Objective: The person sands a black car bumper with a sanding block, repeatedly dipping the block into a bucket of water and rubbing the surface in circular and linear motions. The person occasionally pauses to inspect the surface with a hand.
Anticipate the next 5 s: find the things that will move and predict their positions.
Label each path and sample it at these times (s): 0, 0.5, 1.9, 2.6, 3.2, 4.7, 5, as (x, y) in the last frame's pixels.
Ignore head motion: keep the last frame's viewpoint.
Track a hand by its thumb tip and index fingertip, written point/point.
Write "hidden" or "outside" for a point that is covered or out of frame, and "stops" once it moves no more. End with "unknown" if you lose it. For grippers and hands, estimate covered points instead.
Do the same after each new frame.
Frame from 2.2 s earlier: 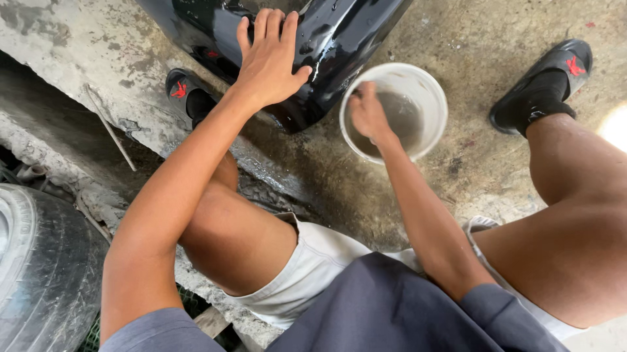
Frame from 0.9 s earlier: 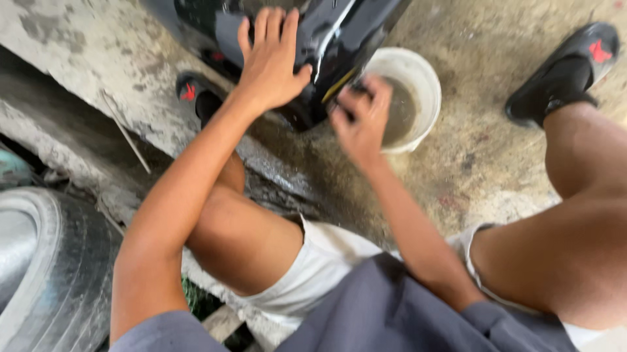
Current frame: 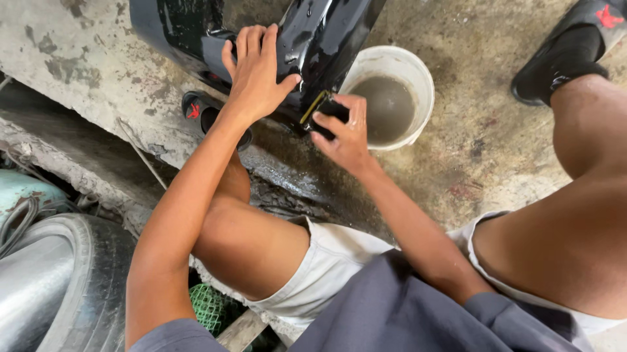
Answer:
black and yellow sanding block: (326, 115) (344, 91) (350, 91) (372, 73) (327, 115) (353, 89) (381, 65)
right hand: (319, 121)/(324, 106) (328, 107)/(337, 92) (342, 101)/(348, 89) (347, 93)/(353, 81) (330, 115)/(332, 102) (340, 100)/(350, 91) (353, 81)/(365, 73)

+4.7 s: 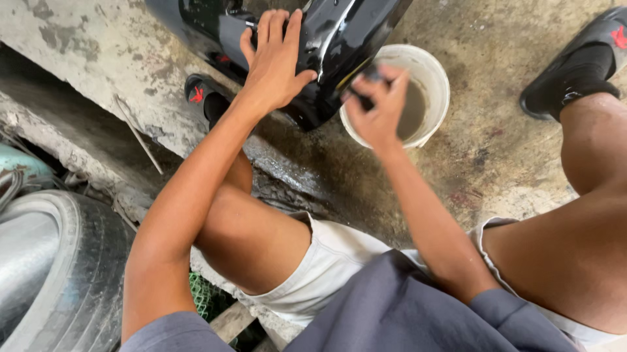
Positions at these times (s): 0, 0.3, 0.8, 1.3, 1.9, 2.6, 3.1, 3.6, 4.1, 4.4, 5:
black and yellow sanding block: (363, 87) (394, 64) (360, 100) (369, 88) (372, 78) (352, 100) (353, 96) (389, 66) (360, 89) (394, 64) (399, 74)
left hand: (311, 76)/(294, 14) (316, 76)/(298, 15) (357, 108)/(356, 39) (375, 92)/(376, 28) (346, 81)/(352, 54) (310, 54)/(299, 12) (306, 48)/(296, 13) (304, 50)/(296, 15) (306, 52)/(293, 10) (308, 52)/(295, 8) (321, 62)/(316, 20)
right hand: (348, 97)/(360, 88) (364, 78)/(377, 72) (347, 100)/(355, 87) (350, 94)/(365, 76) (360, 87)/(372, 76) (348, 97)/(359, 86) (344, 97)/(355, 86) (353, 87)/(365, 79) (351, 91)/(363, 85) (362, 78)/(376, 71) (390, 82)/(399, 70)

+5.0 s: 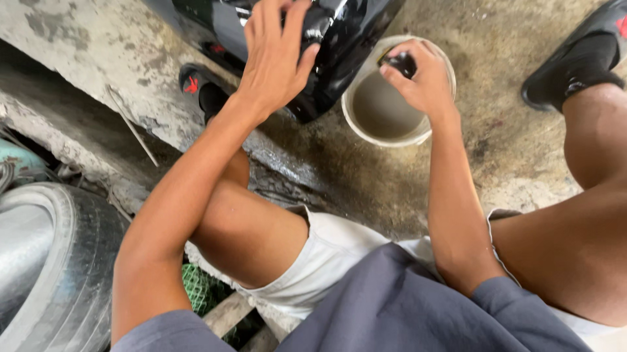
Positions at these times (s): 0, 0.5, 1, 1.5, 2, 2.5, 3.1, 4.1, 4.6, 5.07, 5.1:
black and yellow sanding block: (399, 64) (389, 105) (389, 100) (388, 99) (400, 64) (399, 70) (393, 70) (412, 37) (398, 38) (383, 40) (383, 41)
left hand: (320, 51)/(314, 6) (328, 112)/(354, 65) (328, 113)/(346, 74) (339, 129)/(315, 123) (389, 93)/(391, 35) (371, 86)/(398, 29) (379, 78)/(389, 37) (374, 48)/(385, 23) (376, 57)/(390, 42) (373, 57)/(387, 30) (374, 58)/(385, 23)
right hand: (390, 72)/(399, 59) (381, 114)/(387, 100) (384, 110)/(393, 89) (381, 106)/(393, 80) (385, 110)/(398, 32) (415, 64)/(424, 32) (409, 53)/(423, 34) (411, 91)/(425, 32) (380, 75)/(412, 33) (374, 77)/(397, 36) (374, 78)/(398, 36)

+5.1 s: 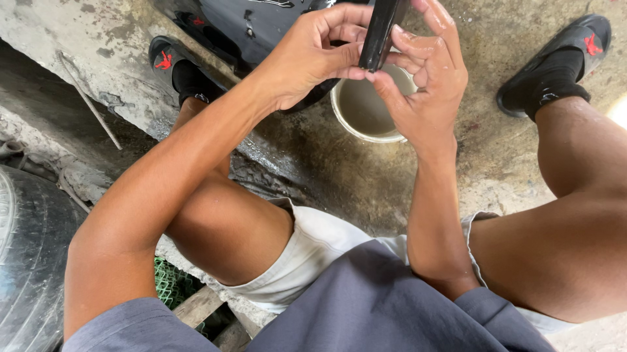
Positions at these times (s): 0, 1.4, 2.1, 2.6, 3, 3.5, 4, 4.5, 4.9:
black and yellow sanding block: (380, 32) (417, 58) (367, 86) (342, 77) (330, 92) (329, 95) (307, 105) (335, 93) (316, 98)
left hand: (368, 49)/(382, 14) (339, 25)/(344, 5) outside (295, 17)/outside (291, 29)/outside (296, 39)/outside (296, 39)/outside (306, 41)/outside (302, 41)/outside
right hand: (368, 70)/(397, 28) (411, 79)/(424, 48) (364, 102)/(358, 73) (339, 82)/(346, 62) (323, 97)/(326, 74) (328, 94)/(341, 70) (301, 129)/(298, 110) (332, 88)/(337, 71) (318, 102)/(320, 80)

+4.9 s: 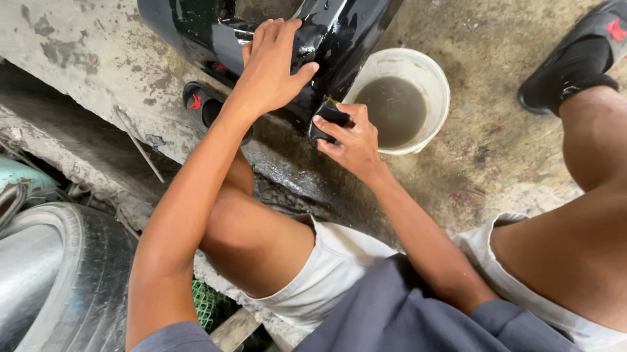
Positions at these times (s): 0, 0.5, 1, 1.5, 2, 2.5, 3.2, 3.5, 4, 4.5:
black and yellow sanding block: (329, 120) (355, 99) (382, 68) (364, 86) (344, 98) (349, 95) (377, 71) (369, 71) (371, 67) (372, 62)
right hand: (332, 123)/(332, 103) (344, 107)/(344, 92) (354, 91)/(359, 70) (349, 102)/(354, 84) (344, 93)/(346, 77) (342, 100)/(343, 83) (361, 87)/(365, 70) (356, 85)/(362, 64) (357, 82)/(362, 63) (362, 81)/(369, 63)

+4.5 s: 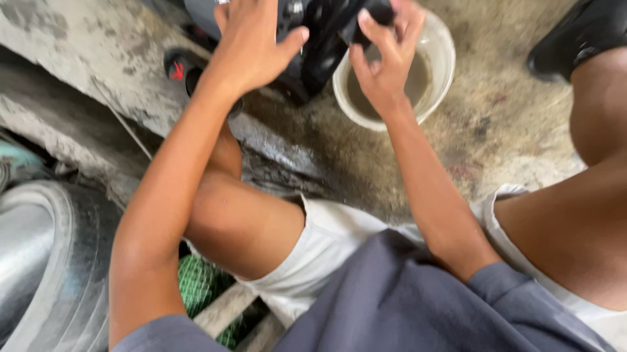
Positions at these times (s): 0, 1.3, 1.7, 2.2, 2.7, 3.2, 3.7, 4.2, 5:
black and yellow sanding block: (370, 22) (382, 23) (378, 12) (381, 27) (380, 27) (383, 30) (380, 32) (362, 57) (349, 74)
left hand: (303, 37)/outside (312, 37)/outside (314, 37)/outside (316, 38)/outside (316, 33)/outside (321, 30)/outside (326, 23)/outside (328, 23)/outside (331, 24)/outside
right hand: (359, 44)/(366, 23) (365, 38)/(373, 14) (363, 32)/(371, 9) (364, 42)/(369, 18) (362, 40)/(369, 16) (364, 42)/(369, 16) (359, 53)/(364, 28) (355, 67)/(356, 45) (355, 67)/(357, 48)

